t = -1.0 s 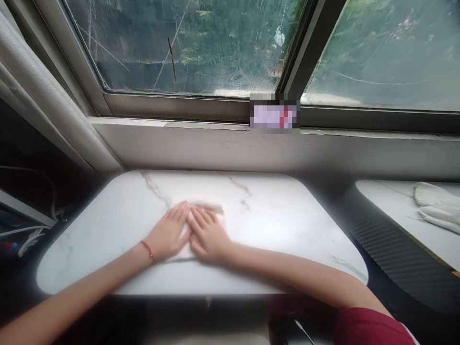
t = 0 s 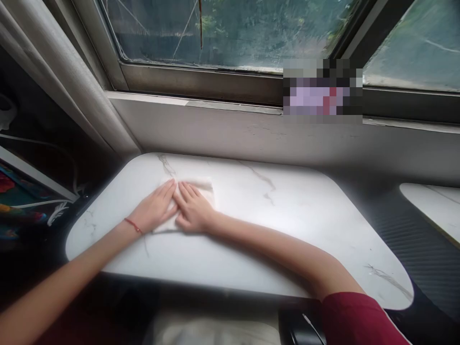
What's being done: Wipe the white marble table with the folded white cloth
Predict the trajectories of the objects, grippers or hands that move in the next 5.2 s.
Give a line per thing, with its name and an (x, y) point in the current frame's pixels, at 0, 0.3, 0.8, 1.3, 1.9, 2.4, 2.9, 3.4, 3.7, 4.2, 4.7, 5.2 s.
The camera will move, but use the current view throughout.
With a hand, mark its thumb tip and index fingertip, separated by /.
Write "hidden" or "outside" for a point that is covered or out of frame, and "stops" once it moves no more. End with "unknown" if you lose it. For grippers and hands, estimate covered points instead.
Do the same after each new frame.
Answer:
folded white cloth: (184, 205) (178, 179) (167, 164) (159, 165) (127, 203) (146, 239) (175, 224) (199, 188) (209, 174) (214, 166) (214, 165) (225, 195)
left hand: (178, 204)/(178, 185) (169, 180)/(170, 168) (158, 164)/(160, 156) (149, 165)/(152, 157) (109, 204)/(118, 189) (131, 248)/(137, 221) (162, 229)/(167, 206) (192, 189)/(191, 176) (202, 175)/(201, 164) (208, 166)/(207, 156) (208, 165)/(207, 156) (216, 197)/(216, 183)
right hand: (178, 215)/(173, 190) (168, 188)/(168, 171) (160, 166)/(157, 158) (150, 168)/(149, 159) (109, 211)/(112, 191) (130, 259)/(129, 229) (163, 237)/(161, 213) (193, 194)/(191, 179) (204, 179)/(201, 168) (209, 169)/(204, 161) (210, 168)/(205, 161) (219, 202)/(214, 187)

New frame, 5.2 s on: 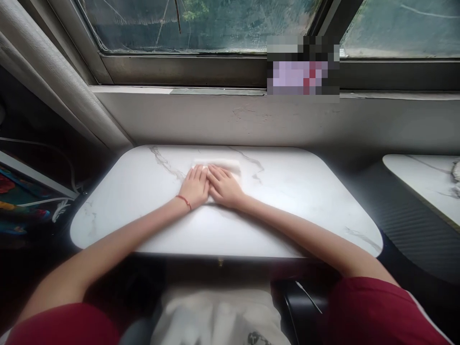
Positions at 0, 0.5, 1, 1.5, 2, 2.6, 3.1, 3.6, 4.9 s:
folded white cloth: (215, 179) (241, 212) (251, 170) (256, 156) (257, 153) (261, 161) (285, 181) (323, 213) (315, 165)
left hand: (207, 181)/(206, 169) (234, 217)/(235, 194) (247, 175)/(243, 161) (253, 159)/(250, 149) (254, 157)/(250, 147) (256, 166)/(254, 153) (342, 256)/(369, 250) unknown
right hand: (209, 186)/(205, 172) (236, 221)/(227, 199) (246, 177)/(240, 164) (253, 162)/(247, 152) (256, 158)/(248, 149) (258, 166)/(251, 156) unknown

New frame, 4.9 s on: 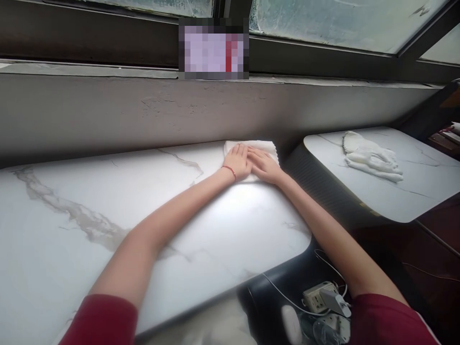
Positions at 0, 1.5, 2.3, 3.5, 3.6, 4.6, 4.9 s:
folded white cloth: (252, 161) (234, 193) (219, 202) (199, 160) (200, 160) (202, 192) (194, 254)
left hand: (248, 161)/(245, 148) (232, 193)/(229, 174) (216, 202)/(213, 180) (197, 158)/(194, 147) (197, 158)/(194, 147) (195, 194)/(193, 175) (189, 252)/(188, 221)
right hand: (248, 164)/(240, 154) (232, 198)/(222, 181) (217, 208)/(203, 188) (199, 162)/(189, 152) (199, 162)/(189, 152) (197, 198)/(189, 181) (188, 263)/(177, 233)

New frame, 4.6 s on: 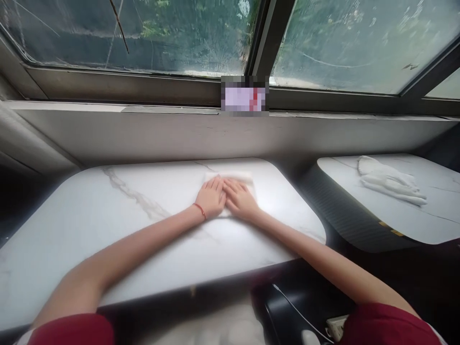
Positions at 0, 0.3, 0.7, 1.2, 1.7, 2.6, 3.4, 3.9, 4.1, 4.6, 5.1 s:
folded white cloth: (229, 194) (224, 236) (210, 206) (194, 177) (191, 171) (182, 209) (144, 213) (135, 187) (129, 181) (116, 178) (118, 187)
left hand: (224, 194)/(222, 180) (220, 234)/(220, 212) (206, 206)/(204, 190) (191, 178)/(189, 167) (187, 171)/(185, 162) (175, 209)/(177, 192) (135, 214)/(140, 196) (128, 189)/(130, 176) (122, 183)/(123, 173) (109, 180)/(109, 170) (110, 190)/(110, 179)
right hand: (225, 197)/(219, 184) (221, 242)/(213, 218) (206, 212)/(200, 196) (193, 182)/(187, 172) (189, 173)/(183, 167) (175, 214)/(173, 197) (137, 221)/(134, 204) (128, 194)/(125, 183) (122, 188)/(118, 178) (109, 182)/(105, 176) (111, 193)/(108, 183)

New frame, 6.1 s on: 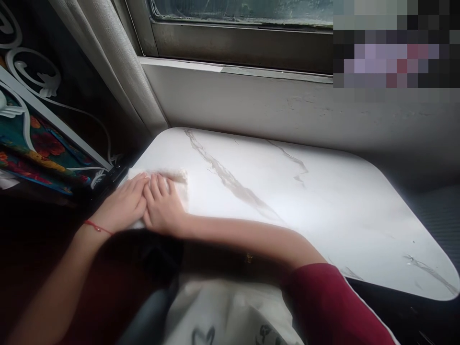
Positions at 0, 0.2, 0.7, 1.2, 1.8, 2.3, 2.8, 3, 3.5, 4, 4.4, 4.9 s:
folded white cloth: (157, 196) (150, 186) (169, 152) (192, 136) (195, 145) (213, 206) (223, 213) (222, 207) (232, 164) (245, 147) (246, 146) (259, 163)
left hand: (144, 194)/(151, 178) (137, 181)/(143, 167) (160, 149)/(166, 141) (183, 132)/(187, 125) (188, 142)/(189, 134) (203, 200)/(209, 186) (222, 210)/(230, 183) (222, 201)/(226, 176) (234, 160)/(233, 144) (250, 143)/(249, 131) (250, 143)/(249, 130) (264, 163)/(263, 146)
right hand: (142, 207)/(146, 181) (135, 194)/(140, 171) (158, 159)/(161, 144) (183, 139)/(182, 130) (188, 150)/(188, 138) (209, 216)/(206, 193) (221, 220)/(223, 186) (222, 211)/(221, 181) (233, 165)/(234, 147) (249, 148)/(251, 133) (250, 147)/(251, 133) (267, 168)/(267, 151)

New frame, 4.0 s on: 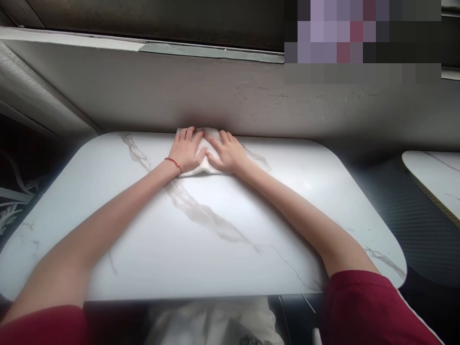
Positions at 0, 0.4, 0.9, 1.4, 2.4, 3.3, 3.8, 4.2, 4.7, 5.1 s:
folded white cloth: (201, 152) (202, 152) (217, 172) (262, 242) (276, 164) (275, 154) (278, 171) (316, 228) (345, 220) (327, 175)
left hand: (205, 149)/(203, 133) (204, 148)/(203, 132) (222, 172)/(219, 150) (267, 236)/(264, 203) (286, 165)/(281, 145) (286, 155)/(280, 138) (289, 173)/(285, 152) (332, 234)/(324, 201) (364, 229)/(355, 197) (342, 180)/(334, 159)
right hand: (205, 154)/(205, 135) (206, 153)/(206, 135) (226, 176)/(225, 155) (275, 243)/(269, 210) (287, 165)/(281, 148) (288, 154)/(282, 139) (293, 173)/(287, 155) (338, 233)/(328, 206) (368, 228)/(359, 201) (342, 178)/(336, 161)

